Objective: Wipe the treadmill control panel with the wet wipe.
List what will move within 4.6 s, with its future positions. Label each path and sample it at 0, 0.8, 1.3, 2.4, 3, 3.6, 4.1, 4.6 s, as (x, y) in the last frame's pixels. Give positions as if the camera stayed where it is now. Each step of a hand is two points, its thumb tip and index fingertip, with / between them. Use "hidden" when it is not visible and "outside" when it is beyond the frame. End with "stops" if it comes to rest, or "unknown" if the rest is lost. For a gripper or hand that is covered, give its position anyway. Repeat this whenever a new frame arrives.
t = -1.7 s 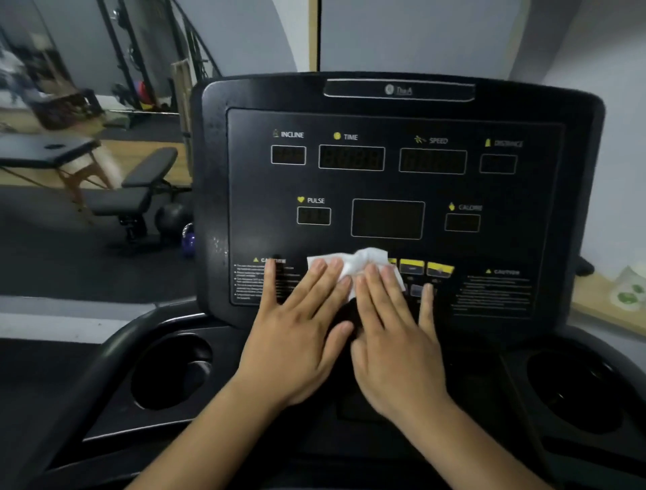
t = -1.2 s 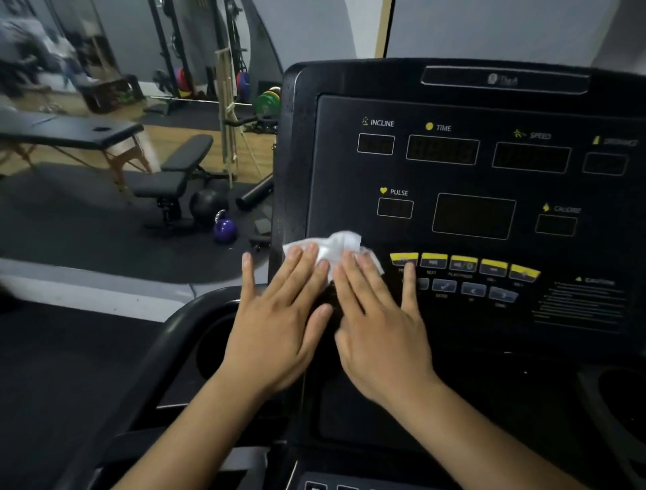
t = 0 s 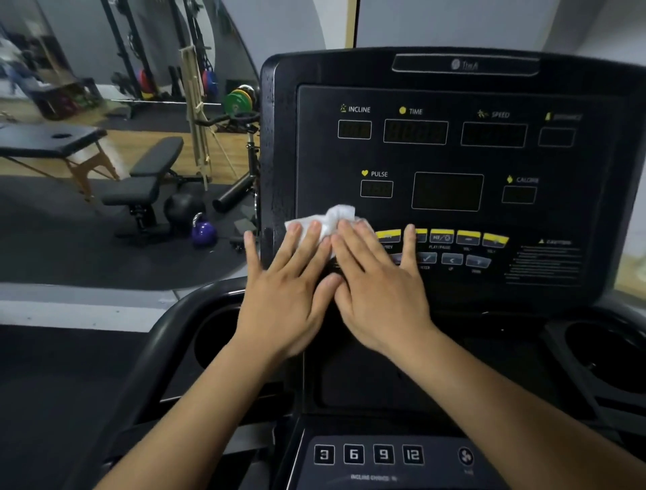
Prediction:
white wet wipe: (330, 225) (424, 272) (491, 272) (609, 267) (556, 339) (525, 347) (532, 355) (527, 357)
left hand: (332, 273)/(326, 236) (434, 327)/(418, 286) (503, 328)/(482, 285) (621, 319)/(598, 272) (601, 401)/(552, 350) (572, 391)/(517, 344) (583, 406)/(538, 364) (583, 410)/(529, 359)
right hand: (337, 275)/(340, 236) (429, 331)/(427, 289) (494, 332)/(492, 290) (594, 311)/(605, 264) (568, 380)/(536, 334) (562, 393)/(519, 357) (561, 377)/(523, 369) (565, 389)/(520, 362)

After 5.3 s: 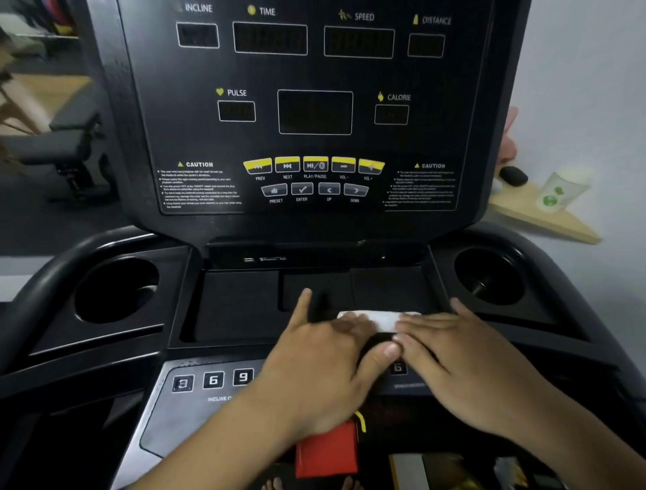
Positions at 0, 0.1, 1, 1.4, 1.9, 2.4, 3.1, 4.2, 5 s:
white wet wipe: (380, 320) (344, 315) (232, 281) (223, 280) (223, 300) (198, 311) (197, 265) (234, 283) (323, 296)
left hand: (396, 348)/(382, 315) (371, 343)/(360, 309) (242, 310)/(240, 272) (229, 304)/(239, 275) (219, 321)/(238, 298) (191, 324)/(213, 309) (191, 252)/(204, 251) (224, 306)/(245, 272) (320, 316)/(313, 298)
right hand: (400, 335)/(379, 319) (357, 339)/(342, 311) (247, 313)/(241, 277) (237, 307)/(229, 272) (233, 324)/(230, 307) (201, 356)/(206, 325) (150, 328)/(181, 296) (230, 300)/(230, 286) (318, 309)/(317, 291)

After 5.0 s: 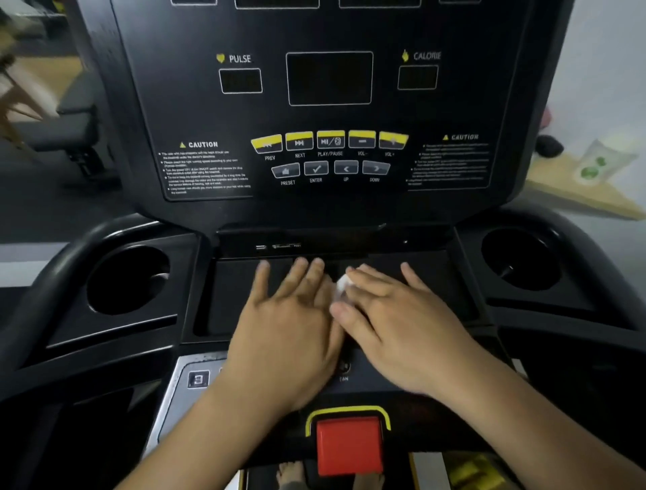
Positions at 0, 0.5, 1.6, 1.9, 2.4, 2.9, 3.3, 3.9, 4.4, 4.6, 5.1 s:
white wet wipe: (341, 287) (318, 284) (283, 252) (268, 244) (429, 236) (221, 258) (329, 275) (467, 314) (493, 308) (480, 290) (473, 297)
left hand: (339, 309)/(330, 287) (302, 291)/(305, 280) (266, 280)/(276, 270) (245, 264)/(261, 260) (403, 264)/(403, 258) (196, 262)/(209, 258) (305, 272)/(321, 263) (449, 315)/(460, 303) (501, 375)/(471, 334) (496, 347)/(465, 307) (511, 378)/(475, 319)
right hand: (337, 303)/(334, 280) (322, 294)/(314, 270) (287, 301)/(278, 265) (278, 299)/(271, 248) (427, 298)/(433, 250) (224, 296)/(222, 249) (352, 276)/(361, 247) (477, 313)/(484, 308) (525, 374)/(475, 318) (495, 305)/(466, 282) (503, 327)/(472, 284)

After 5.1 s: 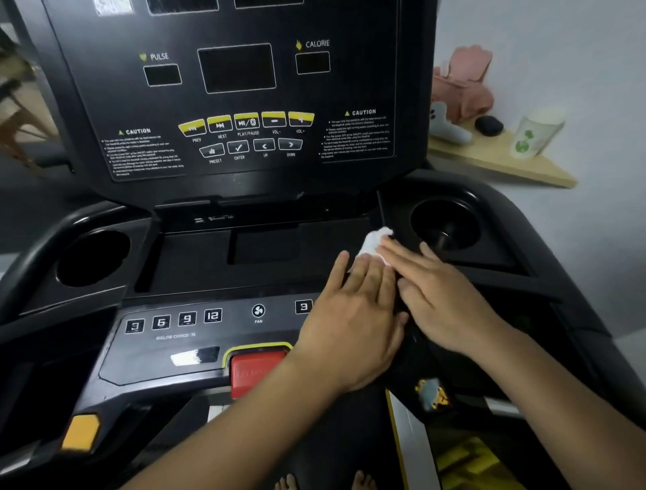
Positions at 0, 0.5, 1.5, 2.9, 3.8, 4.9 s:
white wet wipe: (374, 249) (375, 288) (393, 341) (380, 301) (352, 325) (352, 341)
left hand: (398, 312)/(380, 269) (385, 340)/(374, 303) (394, 393)/(396, 334) (385, 341)/(377, 286) (349, 359)/(349, 313) (314, 347)/(343, 322)
right hand: (401, 273)/(377, 239) (418, 328)/(397, 283) (419, 416)/(411, 355) (381, 386)/(395, 325) (378, 363)/(376, 320) (355, 325)/(366, 301)

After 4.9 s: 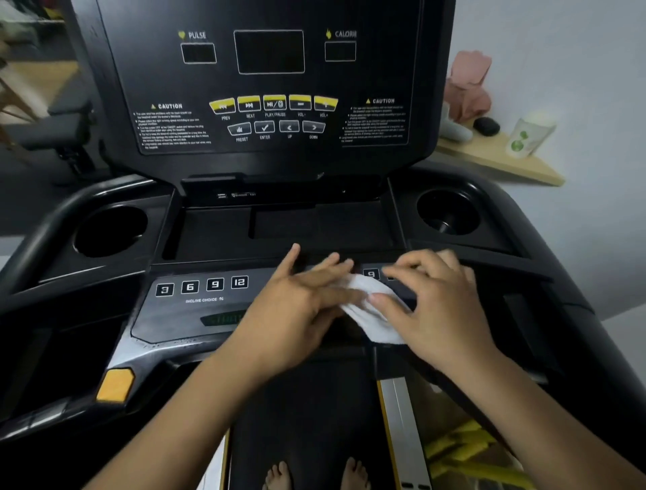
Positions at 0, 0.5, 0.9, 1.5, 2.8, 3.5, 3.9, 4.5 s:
white wet wipe: (370, 307) (356, 270) (350, 276) (368, 282) (367, 313) (341, 273) (345, 264) (390, 281)
left hand: (336, 312)/(362, 290) (350, 248)/(364, 265) (344, 275)/(354, 226) (347, 287)/(349, 247) (353, 301)/(343, 288) (343, 338)/(325, 288) (357, 322)/(345, 269) (416, 371)/(388, 284)
right hand: (374, 292)/(382, 273) (365, 264)/(369, 247) (370, 253)/(339, 256) (410, 252)/(400, 241) (373, 302)/(379, 277) (353, 321)/(346, 273) (361, 310)/(355, 266) (407, 323)/(396, 283)

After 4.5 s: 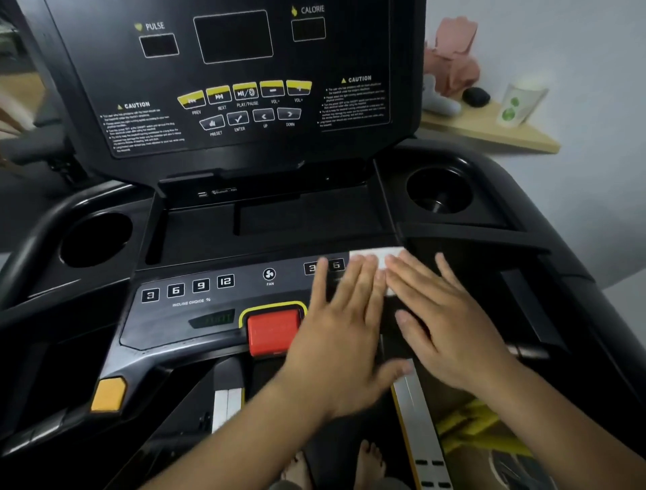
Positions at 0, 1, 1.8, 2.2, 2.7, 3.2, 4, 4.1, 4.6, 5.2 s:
white wet wipe: (378, 267) (220, 270) (126, 283) (133, 347) (304, 296) (382, 269) (88, 320) (82, 358) (89, 364) (126, 339)
left hand: (410, 356)/(376, 270) (242, 333)/(226, 275) (118, 322)/(127, 273) (132, 402)/(132, 353) (306, 351)/(297, 298) (384, 317)/(375, 257) (107, 374)/(118, 334) (88, 413)/(108, 361) (75, 409)/(114, 369) (112, 396)/(130, 346)
right hand: (398, 309)/(386, 269) (218, 314)/(224, 265) (128, 330)/(140, 286) (146, 414)/(143, 357) (318, 352)/(313, 305) (390, 307)/(387, 266) (76, 366)/(100, 325) (67, 416)/(92, 367) (87, 418)/(107, 371) (138, 399)/(143, 348)

